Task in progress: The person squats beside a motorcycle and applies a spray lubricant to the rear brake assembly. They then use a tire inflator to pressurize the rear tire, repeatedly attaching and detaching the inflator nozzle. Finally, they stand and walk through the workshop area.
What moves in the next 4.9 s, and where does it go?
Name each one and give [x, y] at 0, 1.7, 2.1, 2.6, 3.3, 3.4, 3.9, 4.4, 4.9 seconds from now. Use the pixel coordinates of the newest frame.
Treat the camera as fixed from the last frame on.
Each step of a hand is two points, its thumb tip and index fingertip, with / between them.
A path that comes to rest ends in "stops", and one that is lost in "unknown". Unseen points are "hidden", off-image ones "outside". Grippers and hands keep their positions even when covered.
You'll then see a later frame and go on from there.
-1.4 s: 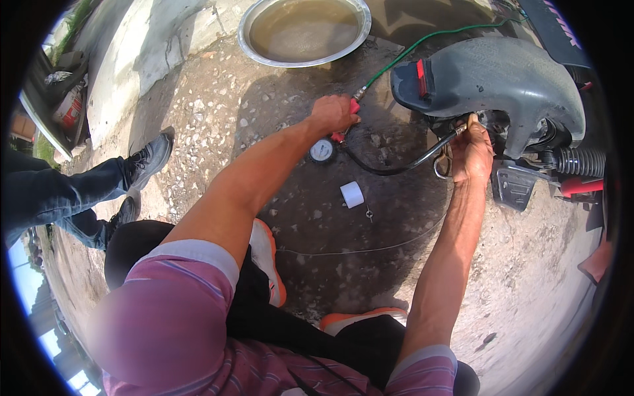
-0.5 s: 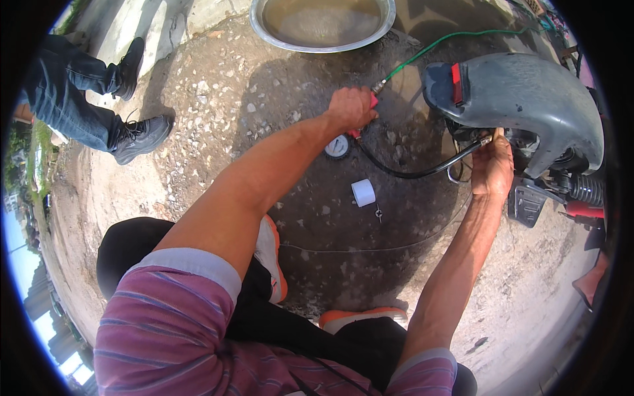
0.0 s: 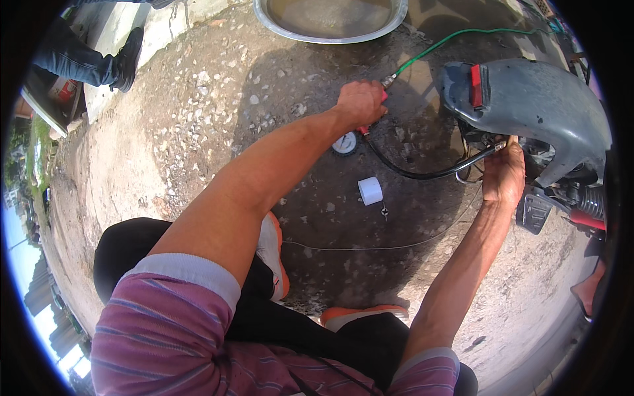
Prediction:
red tire inflator with gauge and hose: [364, 130] [364, 130] [363, 131] [362, 130] [380, 130] [380, 133] [398, 125] [386, 166] [372, 141]
left hand: [385, 111]/[372, 93] [385, 111]/[373, 92] [385, 111]/[372, 92] [384, 111]/[371, 91] [411, 84]/[399, 73] [428, 86]/[423, 70] [456, 90]/[456, 79] [448, 84]/[452, 66] [447, 93]/[445, 77]
right hand: [515, 140]/[510, 125] [511, 138]/[507, 129] [510, 137]/[505, 130] [509, 138]/[505, 134] [490, 130]/[476, 148] [490, 129]/[473, 140] [477, 147]/[458, 151] [467, 194]/[453, 192] [459, 196]/[445, 202]

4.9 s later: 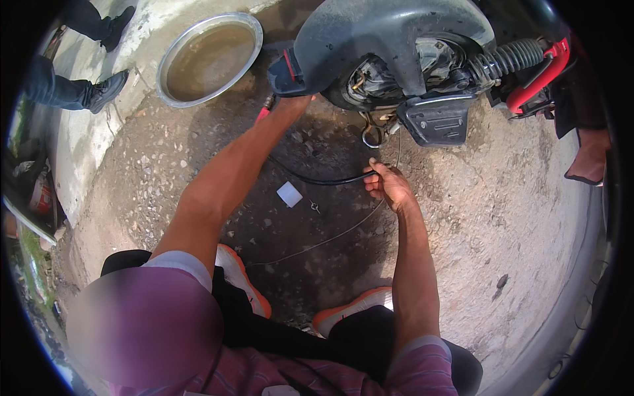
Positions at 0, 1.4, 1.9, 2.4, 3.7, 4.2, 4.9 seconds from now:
red tire inflator with gauge and hose: [269, 153] [251, 128] stops
left hand: [320, 83]/[314, 71] [215, 89]/[218, 86] [212, 73]/[215, 70] [293, 135]/[298, 129] [260, 148]/[262, 140] [208, 92]/[203, 90] [279, 116]/[286, 92]
right hand: [373, 159]/[368, 172] [294, 184]/[294, 182] [287, 161]/[285, 161] [298, 132]/[295, 137] [357, 95]/[354, 94] [369, 93]/[364, 91] [376, 72]/[370, 82]

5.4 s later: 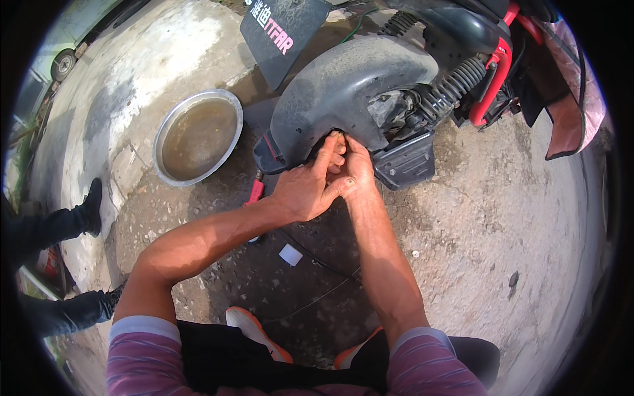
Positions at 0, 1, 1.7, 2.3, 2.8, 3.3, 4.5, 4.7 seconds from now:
left hand: [348, 186]/[329, 135] [253, 177]/[251, 176] [215, 157]/[215, 167] [346, 174]/[326, 138] [360, 181]/[338, 139] [355, 185]/[340, 148] [261, 282]/[265, 265] [263, 279]/[266, 262]
right hand: [346, 131]/[343, 142] [347, 134]/[343, 139] [350, 139]/[347, 142] [347, 133]/[342, 140] [347, 135]/[343, 141] [350, 134]/[341, 139] [335, 146]/[334, 144] [348, 143]/[336, 145]

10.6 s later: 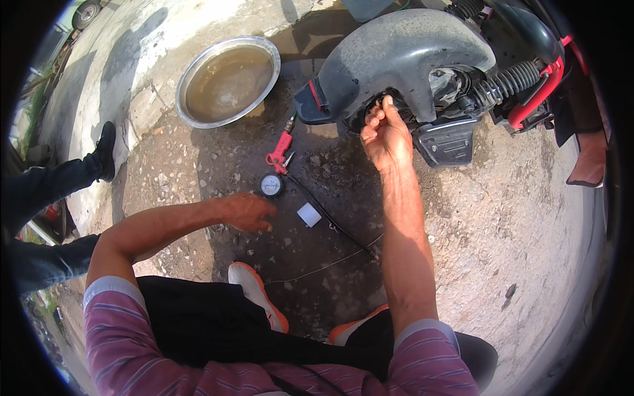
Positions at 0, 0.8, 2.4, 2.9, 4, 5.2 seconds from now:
red tire inflator with gauge and hose: [277, 159] [280, 157] [285, 159] [288, 156] outside hidden
left hand: [267, 229]/[271, 215] [270, 226]/[274, 213] [222, 110]/[223, 110] [224, 104]/[227, 107] [29, 165]/[35, 171] outside
right hand: [389, 97]/[380, 102] [336, 231]/[343, 228] [319, 209]/[330, 204] [303, 187]/[319, 191] outside unknown

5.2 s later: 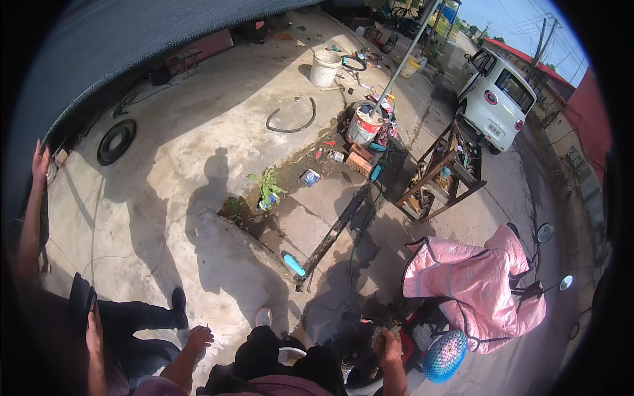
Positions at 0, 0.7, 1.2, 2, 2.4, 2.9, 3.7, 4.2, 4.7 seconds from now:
red tire inflator with gauge and hose: [368, 323] [411, 215] [411, 189] [436, 122] [437, 126] [442, 121] [438, 90] [427, 94] [430, 91]
left hand: [206, 330]/[208, 332] [273, 260]/[273, 262] outside [325, 137]/[324, 139] [359, 130]/[358, 133] [378, 112]/[375, 115] [377, 100]/[377, 102] [390, 105]/[390, 106] [407, 88]/[408, 89]
right hand: [383, 330]/[385, 337] [426, 223]/[423, 228] [428, 193]/[430, 198] [445, 130]/[445, 134] [442, 128]/[440, 130] [446, 125]/[443, 127] [440, 92]/[439, 94] [429, 95]/[430, 96] [428, 91]/[429, 92]

